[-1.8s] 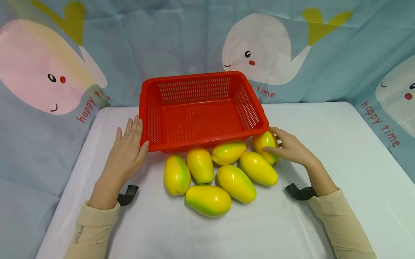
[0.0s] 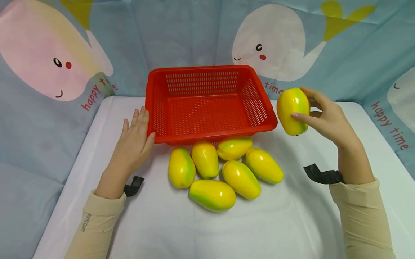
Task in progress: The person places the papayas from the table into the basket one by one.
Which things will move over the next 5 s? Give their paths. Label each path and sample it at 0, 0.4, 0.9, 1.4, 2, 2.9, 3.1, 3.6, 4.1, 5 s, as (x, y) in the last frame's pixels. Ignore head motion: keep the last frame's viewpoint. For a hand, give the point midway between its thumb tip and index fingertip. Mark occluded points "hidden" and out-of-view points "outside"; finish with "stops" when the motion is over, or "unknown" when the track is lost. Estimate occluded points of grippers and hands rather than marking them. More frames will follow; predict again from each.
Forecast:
yellow-green papaya: (293, 112) (275, 103) (253, 101) (245, 105) (238, 112) (233, 117) stops
right hand: (294, 101) (275, 93) (251, 89) (242, 94) (231, 108) (238, 104) (249, 108) (270, 141) (265, 154) (261, 157)

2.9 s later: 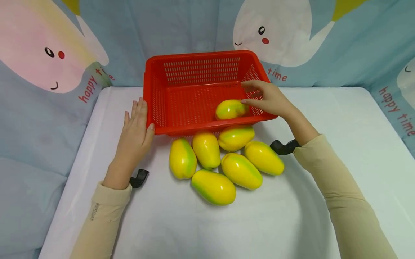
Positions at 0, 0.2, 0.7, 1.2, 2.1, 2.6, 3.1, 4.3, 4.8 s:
yellow-green papaya: (264, 158) (264, 158) (264, 158) (264, 158) (266, 149) (268, 148) (270, 147) (273, 142) (270, 136)
right hand: (239, 93) (251, 98) (273, 131) (267, 145) (263, 147) (264, 146) (267, 146) (274, 141) (272, 136)

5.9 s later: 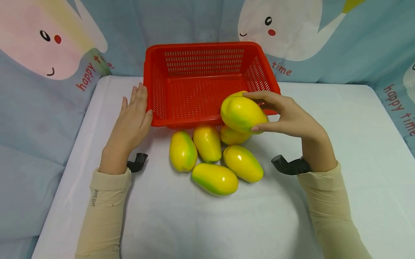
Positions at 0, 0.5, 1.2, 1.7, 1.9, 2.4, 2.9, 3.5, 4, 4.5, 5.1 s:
yellow-green papaya: (244, 115) (219, 107) (191, 93) (184, 91) (183, 94) (179, 100) (176, 104) (177, 105) (180, 104) (176, 104) (176, 104)
right hand: (245, 114) (220, 105) (188, 88) (179, 85) (177, 86) (175, 93) (174, 98) (179, 95) (182, 102) (180, 102) (187, 91)

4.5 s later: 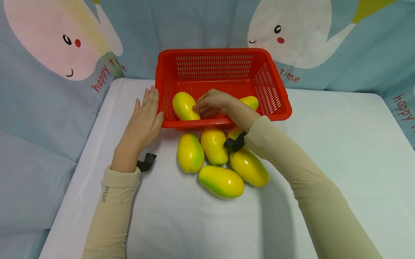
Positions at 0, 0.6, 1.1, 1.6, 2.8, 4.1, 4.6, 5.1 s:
right hand: (189, 105) (197, 95) (213, 94) (235, 108) (254, 152) (248, 159) stops

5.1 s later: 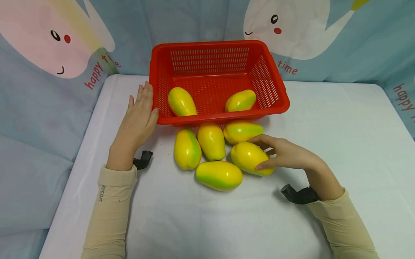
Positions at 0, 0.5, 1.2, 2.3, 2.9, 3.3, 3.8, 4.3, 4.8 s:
yellow-green papaya: (252, 159) (255, 158) (256, 154) (249, 132) (235, 100) (223, 86) (213, 83) (205, 90) (206, 97)
right hand: (248, 155) (253, 154) (256, 151) (253, 128) (239, 97) (226, 83) (216, 79) (205, 86) (204, 93)

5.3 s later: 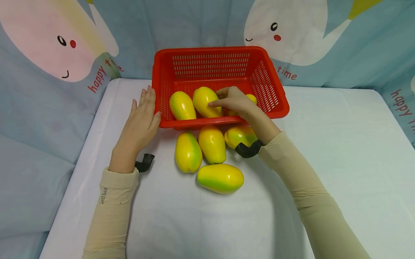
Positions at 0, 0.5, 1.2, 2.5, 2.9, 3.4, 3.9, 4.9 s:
right hand: (207, 97) (209, 95) (212, 87) (237, 138) (231, 154) (225, 165) (223, 171) (221, 177)

